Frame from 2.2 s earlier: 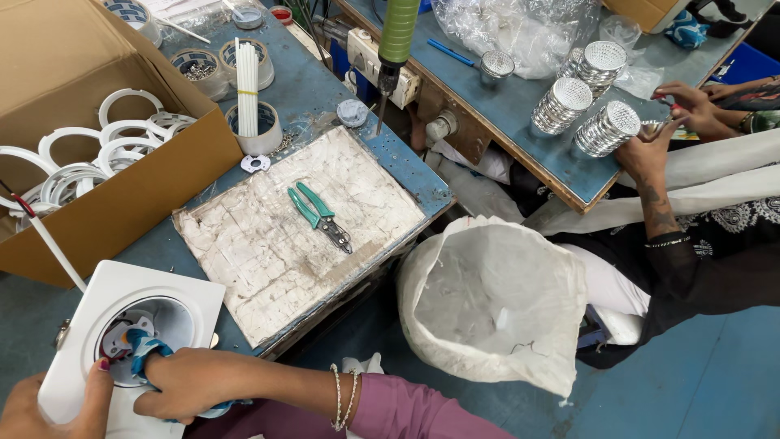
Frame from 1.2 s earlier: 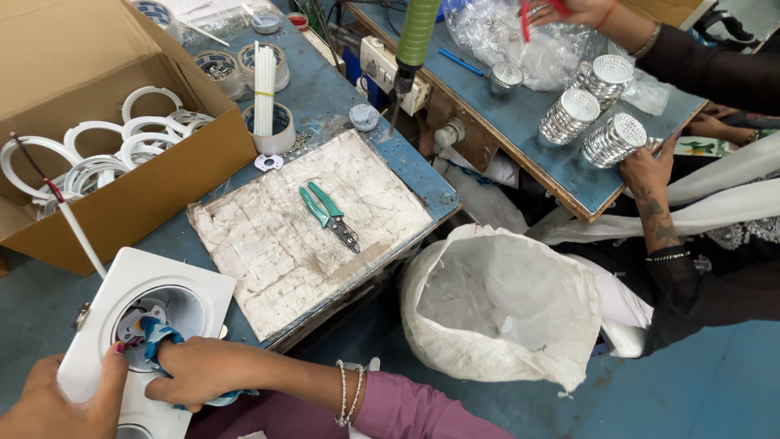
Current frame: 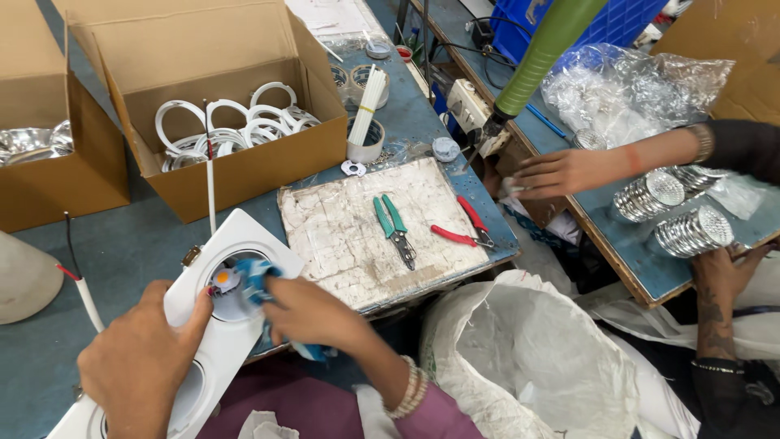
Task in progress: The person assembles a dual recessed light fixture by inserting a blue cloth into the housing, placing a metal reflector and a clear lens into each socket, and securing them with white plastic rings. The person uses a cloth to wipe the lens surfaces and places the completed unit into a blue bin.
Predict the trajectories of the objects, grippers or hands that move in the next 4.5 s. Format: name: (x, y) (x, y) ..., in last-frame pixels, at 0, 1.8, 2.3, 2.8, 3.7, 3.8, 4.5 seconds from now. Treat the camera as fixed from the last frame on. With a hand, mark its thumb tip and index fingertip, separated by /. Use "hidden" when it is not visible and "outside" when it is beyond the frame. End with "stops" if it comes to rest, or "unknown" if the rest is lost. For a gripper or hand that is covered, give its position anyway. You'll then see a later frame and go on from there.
white dual recessed light housing: (195, 335) (241, 276) (234, 280) (225, 285) (161, 313) (184, 314) (190, 308)
blue zigzag cloth: (258, 287) outside outside outside (275, 234) (266, 248) (248, 260)
red-handled wire cutters: (469, 229) outside outside hidden hidden hidden hidden
left hand: (206, 296)/(167, 295) (365, 261)/(365, 252) unknown
right hand: (271, 307)/(269, 309) outside outside outside (264, 249)/(268, 257) (256, 264)/(267, 276) (251, 279)/(267, 279)

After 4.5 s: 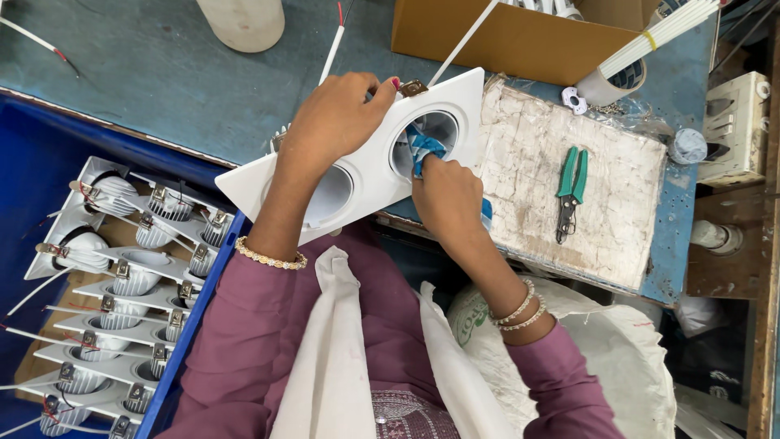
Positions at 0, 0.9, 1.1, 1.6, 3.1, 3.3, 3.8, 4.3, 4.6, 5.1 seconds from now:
white dual recessed light housing: (368, 165) (364, 161) (365, 161) (362, 161) (373, 169) (371, 171) (369, 168) (367, 175) (364, 173) (327, 165)
blue zigzag cloth: (427, 151) (420, 153) (417, 155) (418, 183) (476, 169) (453, 143) (585, 165) (489, 168) stops
left hand: (387, 83)/(375, 103) (373, 89)/(377, 100) (375, 85)/(380, 93) (374, 84)/(379, 93) (380, 96)/(381, 111) (379, 96)/(381, 112) (385, 92)/(381, 98) (383, 88)/(375, 95) (379, 85)/(373, 96) (387, 98)/(377, 88)
right hand: (419, 170)/(429, 180) (397, 174)/(402, 205) (386, 179)/(395, 213) (400, 154)/(400, 176) (435, 174)/(434, 179) (420, 169)/(418, 148) (540, 152)/(553, 156) (515, 130)/(525, 126) outside outside

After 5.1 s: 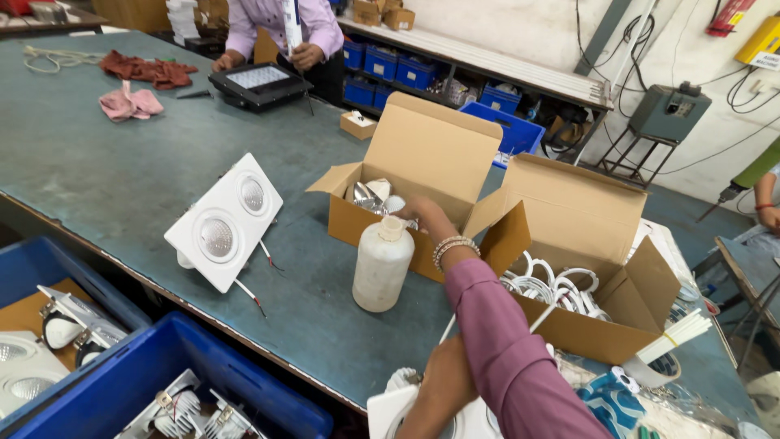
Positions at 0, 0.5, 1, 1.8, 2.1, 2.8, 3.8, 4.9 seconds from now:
white dual recessed light housing: (433, 415) (462, 416) (465, 387) (460, 387) (461, 386) (460, 385) (458, 382) (462, 390)
silver faceted reflector cup: hidden (401, 207) (560, 330) (511, 367) (512, 368) (513, 370) (518, 371) (510, 377)
left hand: (490, 362)/(479, 353) (489, 345)/(475, 350) (479, 315)/(464, 323) (478, 315)/(466, 322) (477, 314)/(465, 323) (478, 314)/(466, 322) (478, 313)/(465, 324) (482, 319)/(469, 331)
right hand: (381, 217)/(408, 223) (394, 198)/(430, 189) (555, 366)/(576, 297) (499, 393)/(524, 345) (502, 397)/(518, 342) (518, 408)/(508, 351) (522, 405)/(511, 341) (509, 406)/(522, 353)

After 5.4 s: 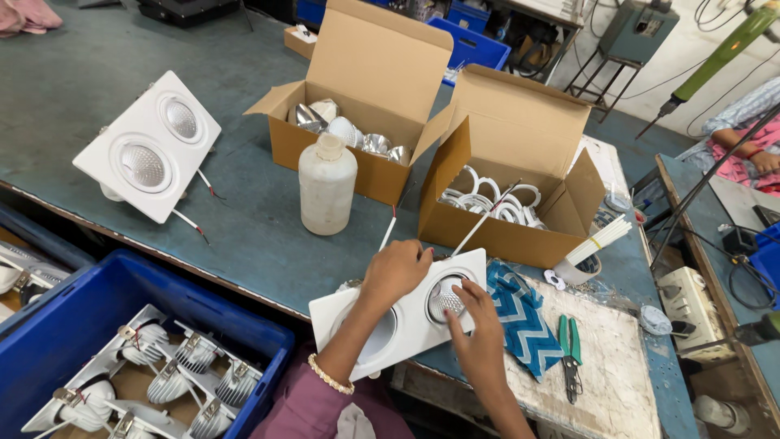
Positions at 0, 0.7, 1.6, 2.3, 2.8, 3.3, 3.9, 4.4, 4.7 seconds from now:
white dual recessed light housing: (408, 317) (390, 316) (404, 312) (407, 310) (407, 313) stops
silver faceted reflector cup: hidden hidden (449, 214) (372, 327) (362, 332) (427, 352) (419, 359) (383, 340) (366, 334)
left hand: (430, 251)/(420, 259) (430, 257)/(419, 260) (427, 240)/(424, 243) (395, 293)/(385, 244) (395, 296)/(389, 250) (385, 304)/(376, 255) (355, 301)/(356, 272) (372, 298)/(348, 284) (371, 299)/(361, 287)
right hand: (445, 311)/(456, 285) (330, 133)/(331, 110) (446, 250)/(471, 188) (345, 349)/(393, 304) (334, 350)/(376, 309) (442, 356)/(443, 332) (437, 364)/(434, 342) (361, 365)/(401, 313) (338, 355)/(381, 308)

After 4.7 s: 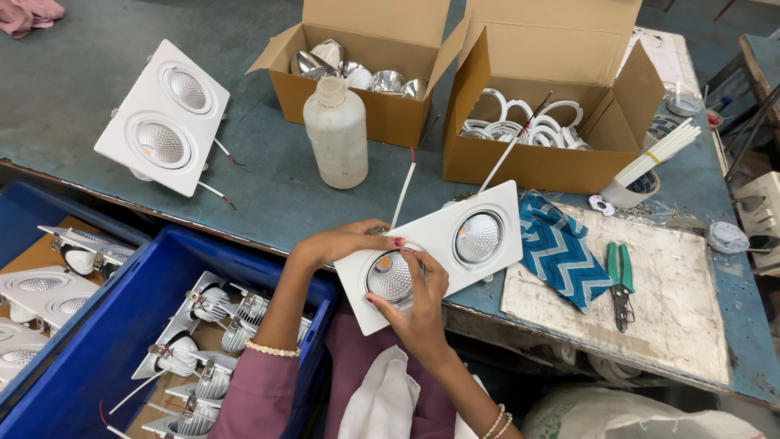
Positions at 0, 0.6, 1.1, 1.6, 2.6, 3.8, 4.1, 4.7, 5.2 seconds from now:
silver faceted reflector cup: (392, 277) (394, 279) (393, 282) (393, 281) (393, 287) (408, 317) (412, 322) (402, 325) (398, 335)
left hand: (395, 243)/(387, 232) (393, 252)/(390, 234) (393, 257)/(390, 235) (394, 258)/(392, 237) (397, 261)/(393, 239) (418, 336)/(417, 309) (408, 347)/(407, 327) (409, 357)/(411, 334) (406, 356)/(410, 345)
right hand: (368, 299)/(404, 251) (380, 306)/(385, 278) (386, 310)/(394, 279) (378, 302)/(404, 274) (383, 310)/(406, 273) (402, 342)/(445, 317) (401, 350)/(450, 318) (401, 358)/(430, 317) (396, 367)/(427, 322)

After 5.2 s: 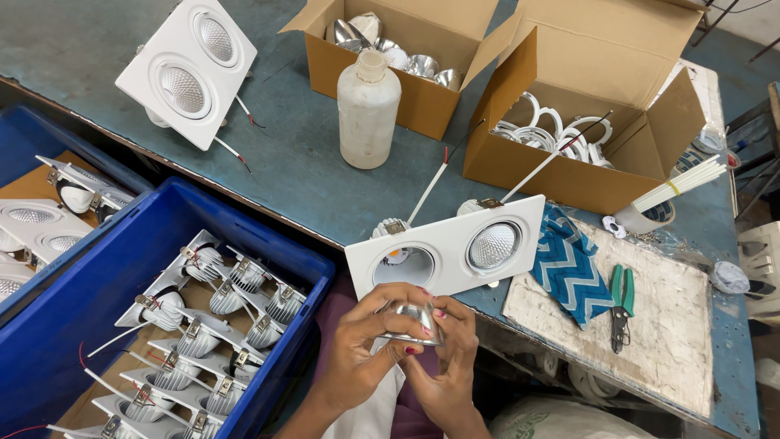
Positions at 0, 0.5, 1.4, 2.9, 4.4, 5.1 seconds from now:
silver faceted reflector cup: (409, 323) (399, 313) (409, 273) (404, 272) (413, 274) (502, 303)
left hand: (419, 345)/(424, 335) (414, 310)/(416, 290) (359, 235)/(357, 221) (433, 235)/(410, 244) (359, 238)/(361, 221) (403, 277)/(381, 252)
right hand: (399, 354)/(440, 315) (386, 341)/(427, 291) (394, 296)/(434, 251) (382, 289)/(428, 258) (395, 296)/(433, 250) (499, 338)/(537, 293)

